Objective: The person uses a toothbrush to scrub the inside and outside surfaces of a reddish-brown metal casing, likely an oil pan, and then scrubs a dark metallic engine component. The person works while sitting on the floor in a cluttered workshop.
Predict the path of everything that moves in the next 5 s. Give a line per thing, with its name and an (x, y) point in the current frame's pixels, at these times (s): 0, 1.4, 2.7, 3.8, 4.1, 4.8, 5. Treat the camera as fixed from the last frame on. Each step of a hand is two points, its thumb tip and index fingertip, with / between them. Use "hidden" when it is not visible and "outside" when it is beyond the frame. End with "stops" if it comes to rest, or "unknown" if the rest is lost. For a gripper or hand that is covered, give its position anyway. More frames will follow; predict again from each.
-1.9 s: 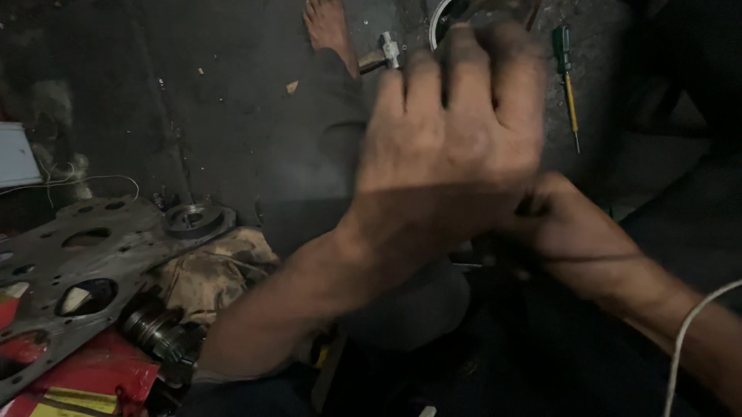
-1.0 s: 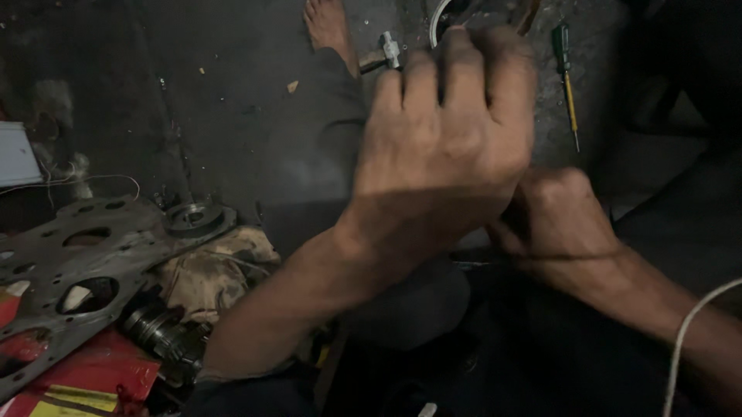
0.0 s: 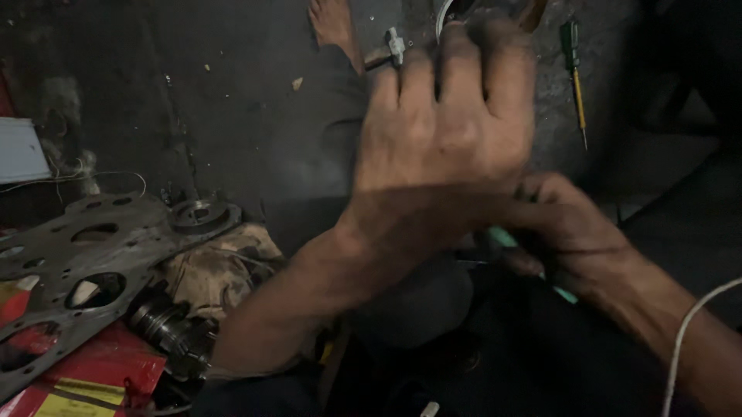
reddish-brown metal casing: (532, 17) (532, 91) (525, 88) (522, 88) stops
left hand: (512, 65)/(482, 24) (487, 48)/(475, 5) (478, 61)/(469, 10) (474, 60)/(464, 19) (474, 53)/(466, 14) (469, 45)/(462, 9) (471, 64)/(460, 22)
right hand: (490, 206)/(483, 229) (514, 143)/(505, 162) (508, 147)/(510, 152) (502, 153)/(507, 154) (499, 159)/(501, 161) stops

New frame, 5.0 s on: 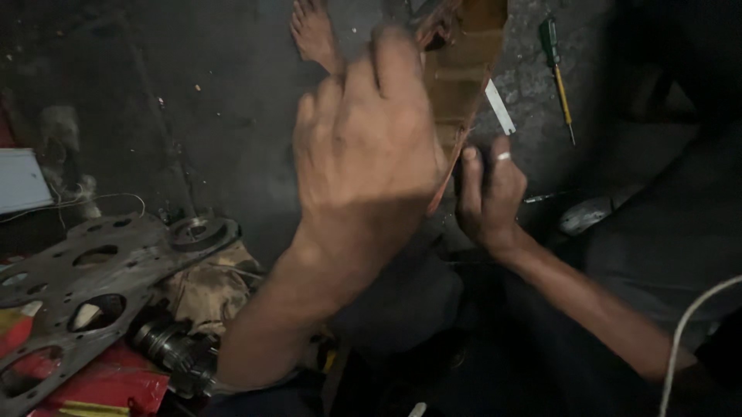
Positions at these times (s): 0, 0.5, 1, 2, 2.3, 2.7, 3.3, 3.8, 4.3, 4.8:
reddish-brown metal casing: (452, 95) (445, 95) (444, 92) (440, 91) (447, 91) (445, 90) (441, 79) (440, 77) (440, 68) (424, 89)
green-handled toothbrush-like tool: hidden hidden hidden hidden hidden (589, 153) (604, 134) (603, 135) (602, 137) (623, 193)
left hand: (403, 74)/(386, 36) (394, 62)/(381, 42) (390, 65)/(376, 36) (392, 81)/(377, 46) (391, 74)/(380, 40) (389, 80)/(382, 41) (384, 80)/(377, 48) (381, 82)/(376, 46) (380, 82)/(374, 49) (368, 45)/(356, 28)
right hand: (472, 158)/(476, 153) (477, 146)/(474, 142) (484, 138)/(486, 129) (480, 122)/(486, 120) (479, 112)/(489, 116) (480, 105)/(495, 101) (477, 108)/(485, 101) (474, 111)/(482, 115) (474, 114)/(486, 107) (523, 98)/(525, 97)

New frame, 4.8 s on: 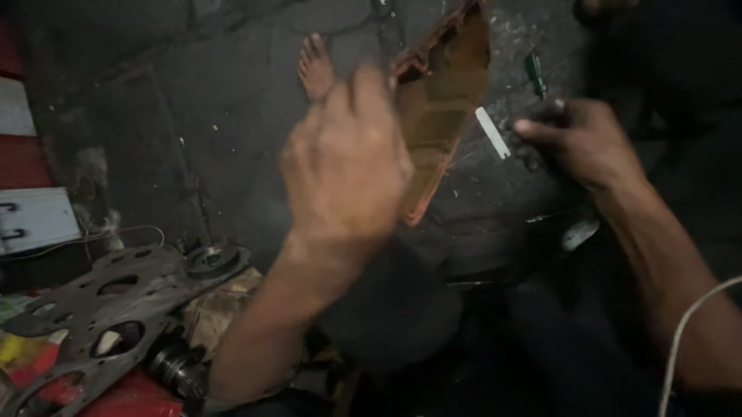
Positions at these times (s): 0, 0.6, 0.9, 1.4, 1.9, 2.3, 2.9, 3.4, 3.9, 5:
reddish-brown metal casing: (431, 122) (402, 30) (423, 48) (433, 89) (457, 37) outside hidden hidden hidden hidden
green-handled toothbrush-like tool: (609, 222) (645, 318) (659, 359) (561, 246) (508, 184) (468, 126) (468, 106) (450, 96) stops
left hand: (383, 82)/(373, 67) outside outside outside outside outside unknown
right hand: (517, 131)/(519, 131) (695, 95)/(668, 96) outside outside (508, 128)/(497, 132) (465, 106)/(462, 113) (464, 92)/(462, 99) (455, 95)/(456, 102) (452, 99)/(453, 104) (451, 100)/(453, 110)

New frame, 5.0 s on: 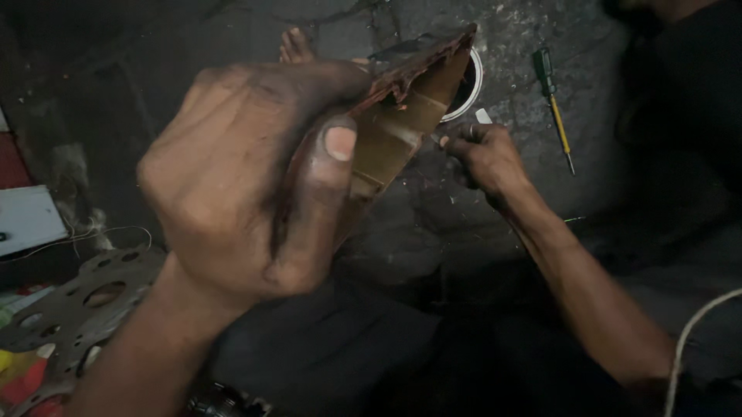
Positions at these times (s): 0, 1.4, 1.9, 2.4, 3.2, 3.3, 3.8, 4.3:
reddish-brown metal casing: hidden (377, 106) (359, 163) (372, 195) (304, 171) (305, 172) (300, 169) (298, 158)
green-handled toothbrush-like tool: (438, 140) (438, 122) (456, 137) (471, 146) (501, 151) (503, 149) (493, 159) (527, 126)
right hand: (441, 141)/(445, 150) (450, 129)/(456, 135) (446, 117)/(454, 124) (466, 143)/(479, 139) (467, 124)/(480, 126) (470, 123)/(483, 122) (458, 136)/(467, 129) (479, 112)/(490, 103)

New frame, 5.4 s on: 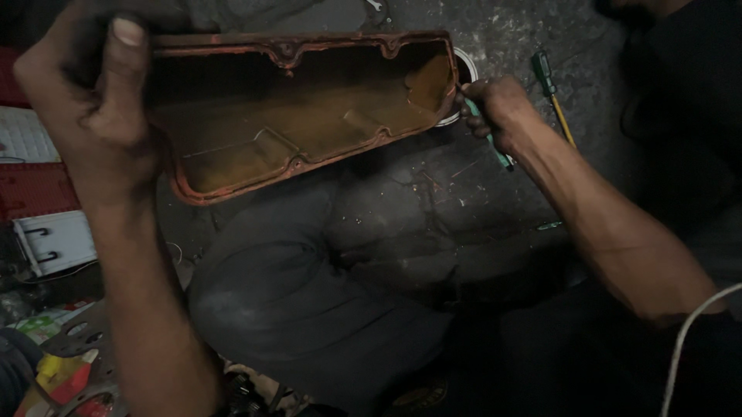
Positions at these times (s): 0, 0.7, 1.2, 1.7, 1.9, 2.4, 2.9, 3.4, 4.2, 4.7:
reddish-brown metal casing: (296, 107) (286, 107) (332, 137) (355, 151) (361, 149) (376, 150) (377, 146) (383, 148) (392, 149) (392, 147)
green-handled toothbrush-like tool: (483, 125) (519, 48) (454, 108) (441, 100) (446, 101) (449, 100) (449, 97) (455, 106) (453, 123) (453, 131)
left hand: (126, 41)/(149, 45) (116, 42)/(142, 44) (184, 103)/(212, 90) (252, 139)/(262, 117) (276, 142)/(281, 126) (309, 156)/(318, 133) (314, 151)/(322, 128) (323, 156)/(332, 131) (336, 154)/(344, 132) (341, 159)/(348, 131)
right hand: (467, 87)/(461, 99) (463, 51)/(473, 44) (463, 57)/(456, 61) (449, 51)/(453, 48) (462, 50)/(465, 47) (464, 54)/(467, 57) (464, 52)/(469, 53) (466, 57)/(472, 59) stops

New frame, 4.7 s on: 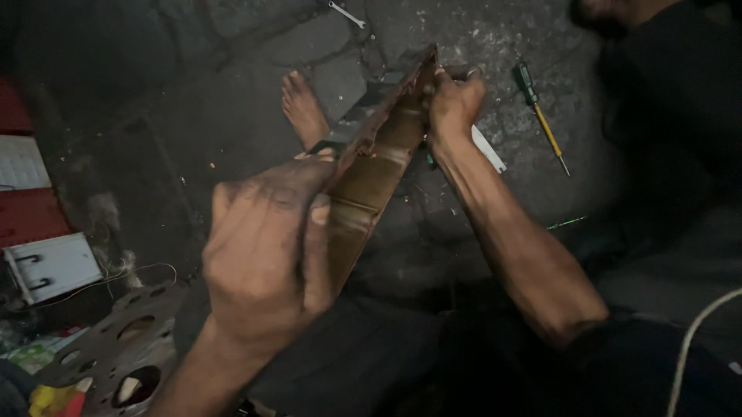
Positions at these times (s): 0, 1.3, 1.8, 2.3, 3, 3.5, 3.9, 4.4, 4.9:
reddish-brown metal casing: (368, 177) (362, 179) (318, 199) (310, 203) (314, 201) (310, 206) (301, 204) (296, 203) (273, 153)
green-handled toothbrush-like tool: (430, 133) (426, 133) (417, 109) (379, 98) (368, 115) (359, 124) (344, 152) hidden hidden
left hand: (318, 195)/(321, 167) (309, 192)/(315, 164) (214, 187)/(217, 167) (219, 194)/(227, 175) (224, 190)/(231, 176) (225, 192)/(235, 177) (223, 187)/(230, 173) (231, 187)/(203, 144) (262, 203)/(234, 146)
right hand: (437, 65)/(444, 64) (436, 63)/(439, 65) (417, 88)/(421, 80) (386, 69)/(394, 64) (371, 88)/(375, 86) (357, 98)/(363, 94) (343, 117)/(348, 112) (340, 140)/(346, 119) (356, 132)/(360, 115)

